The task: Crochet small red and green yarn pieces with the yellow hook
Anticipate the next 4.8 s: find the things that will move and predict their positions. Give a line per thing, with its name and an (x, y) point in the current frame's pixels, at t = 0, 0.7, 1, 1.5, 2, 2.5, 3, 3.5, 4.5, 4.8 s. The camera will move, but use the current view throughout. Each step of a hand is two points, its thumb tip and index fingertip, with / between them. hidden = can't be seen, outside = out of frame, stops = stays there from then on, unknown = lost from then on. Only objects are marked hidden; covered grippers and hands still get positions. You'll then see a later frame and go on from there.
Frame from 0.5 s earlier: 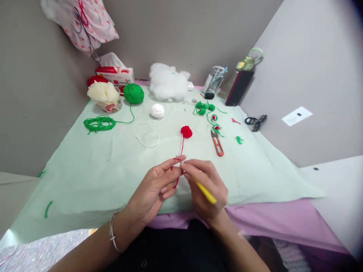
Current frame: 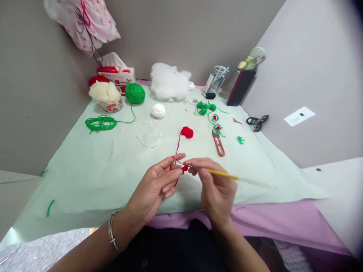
yellow crochet hook: (223, 175) (220, 172) (217, 184) (219, 171) (215, 175) (226, 174) (217, 171) (230, 171) stops
small red crochet piece: (185, 168) (182, 169) (182, 167) (182, 170) (183, 169) (181, 173) (183, 171) (178, 165) stops
left hand: (187, 169)/(187, 155) (186, 169)/(184, 152) (183, 167)/(186, 159) (185, 166)/(186, 156) (186, 167)/(179, 147) (182, 167)/(182, 153) (187, 170)/(186, 155) (180, 165)/(181, 156) (182, 164)/(180, 161) (183, 164)/(179, 163)
right hand: (197, 167)/(188, 165) (197, 167)/(186, 168) (194, 172)/(187, 167) (192, 168)/(184, 166) (191, 168)/(184, 165) (198, 169)/(188, 166) (195, 166)/(187, 167) (203, 166)/(195, 163) (208, 165)/(199, 165) (207, 164)/(199, 165)

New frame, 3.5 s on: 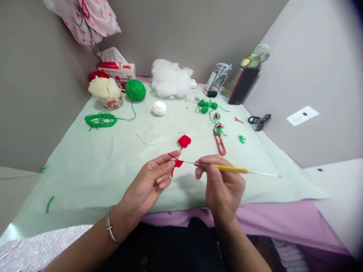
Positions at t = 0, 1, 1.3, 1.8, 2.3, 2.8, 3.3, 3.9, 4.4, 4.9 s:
yellow crochet hook: (233, 169) (235, 169) (234, 169) (233, 169) (225, 188) (222, 165) (226, 168) (207, 187) (204, 193) (214, 199)
small red crochet piece: (179, 163) (179, 164) (180, 165) (180, 166) (181, 166) (180, 167) (180, 167) (181, 173) (180, 170) (179, 168)
left hand: (181, 163)/(182, 154) (183, 162)/(181, 160) (183, 162)/(180, 161) (184, 162)/(181, 162) (185, 162)/(180, 161) (184, 163)/(178, 161) (184, 163)/(177, 165) (188, 167)/(183, 149) (187, 167)/(184, 148) (180, 162)/(177, 144)
right hand: (204, 164)/(197, 162) (209, 163)/(201, 163) (209, 163)/(200, 163) (208, 162)/(200, 162) (197, 172)/(190, 167) (206, 161)/(198, 162) (206, 162)/(195, 162) (187, 171)/(179, 167) (188, 170)/(181, 164) (189, 180)/(179, 170)

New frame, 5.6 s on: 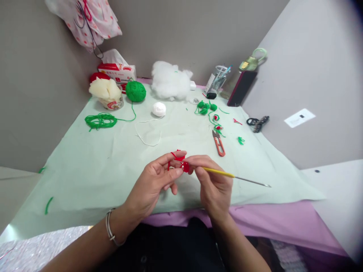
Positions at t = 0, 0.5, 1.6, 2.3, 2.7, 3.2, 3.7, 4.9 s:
yellow crochet hook: (220, 173) (227, 164) (234, 182) (224, 172) (206, 207) (222, 166) (228, 162) (227, 175)
small red crochet piece: (185, 168) (182, 166) (182, 166) (185, 166) (184, 166) (182, 167) (177, 166) (178, 173)
left hand: (191, 167)/(190, 154) (183, 162)/(184, 152) (185, 165)/(183, 164) (187, 165)/(181, 147) (181, 162)/(171, 140) (186, 166)/(183, 149) (179, 160)/(179, 153) (181, 166)/(178, 148)
right hand: (195, 165)/(186, 163) (207, 163)/(200, 161) (202, 170)/(195, 166) (194, 162)/(189, 160) (183, 180)/(170, 172) (194, 160)/(183, 163) (202, 159)/(192, 160) (195, 169)/(183, 167)

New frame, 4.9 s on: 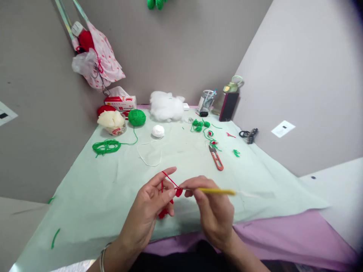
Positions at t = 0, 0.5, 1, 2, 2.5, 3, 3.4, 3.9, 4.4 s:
yellow crochet hook: (220, 191) (211, 191) (223, 183) (203, 181) (136, 145) (100, 138) (134, 117) (125, 105) (128, 120)
small red yarn ball: (163, 213) (163, 213) hidden hidden (167, 193) (114, 239) (156, 201) (185, 176) (188, 160)
small red crochet piece: (179, 192) (181, 188) (176, 184) (179, 189) (110, 171) (77, 165) (104, 143) (109, 122) (117, 129)
left hand: (180, 186)/(177, 168) (185, 189)/(184, 176) (179, 180)/(180, 171) (181, 181)/(176, 183) (111, 166)/(100, 161) (79, 167)/(58, 162) (103, 140)/(83, 141) (108, 121)/(100, 120) (115, 127)/(113, 123)
right hand: (193, 188)/(182, 187) (187, 185)/(179, 185) (199, 180)/(192, 179) (183, 178)/(176, 180) (171, 187)/(164, 189) (248, 153)/(241, 148) outside/(120, 252) (185, 146)/(183, 152) (190, 156)/(190, 152)

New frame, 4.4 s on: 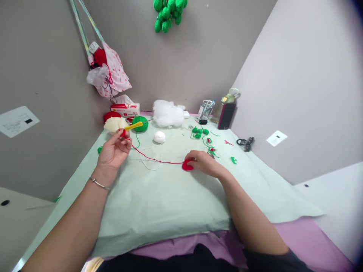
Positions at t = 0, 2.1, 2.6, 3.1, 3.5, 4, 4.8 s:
yellow crochet hook: (134, 126) (145, 178) (164, 190) (182, 203) (196, 193) (196, 189) (200, 182)
small red yarn ball: (188, 165) (175, 142) stops
small red crochet piece: (124, 134) (129, 175) (147, 188) (162, 192) (174, 191) (173, 191) (177, 189)
left hand: (122, 132)/(121, 128) (135, 167)/(130, 169) (153, 176)/(150, 179) (166, 179)/(164, 183) (174, 185)/(173, 173) (175, 189)/(172, 170) (177, 185)/(175, 171)

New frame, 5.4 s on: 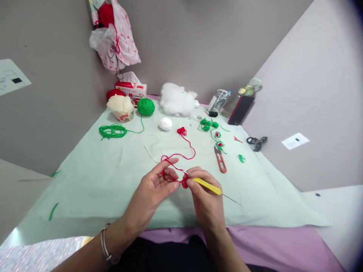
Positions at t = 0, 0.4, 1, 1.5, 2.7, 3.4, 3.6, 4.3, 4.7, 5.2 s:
yellow crochet hook: (208, 186) (205, 192) (202, 186) (204, 188) (220, 185) (213, 194) (220, 193) (215, 192) (211, 198) (222, 185)
small red crochet piece: (185, 182) (181, 184) (180, 190) (183, 195) (202, 191) (191, 203) (195, 195) (189, 183) (188, 181) (185, 182)
left hand: (182, 180)/(178, 160) (182, 181)/(179, 159) (180, 185)/(183, 165) (177, 187)/(185, 172) unknown
right hand: (185, 180)/(187, 179) (181, 181)/(182, 181) (180, 186)/(184, 187) (183, 192)/(188, 190) (202, 187)/(204, 187) (192, 201)/(196, 199) (195, 194)/(198, 194) (190, 181)/(193, 182) (191, 180)/(191, 180) (199, 179)/(193, 177)

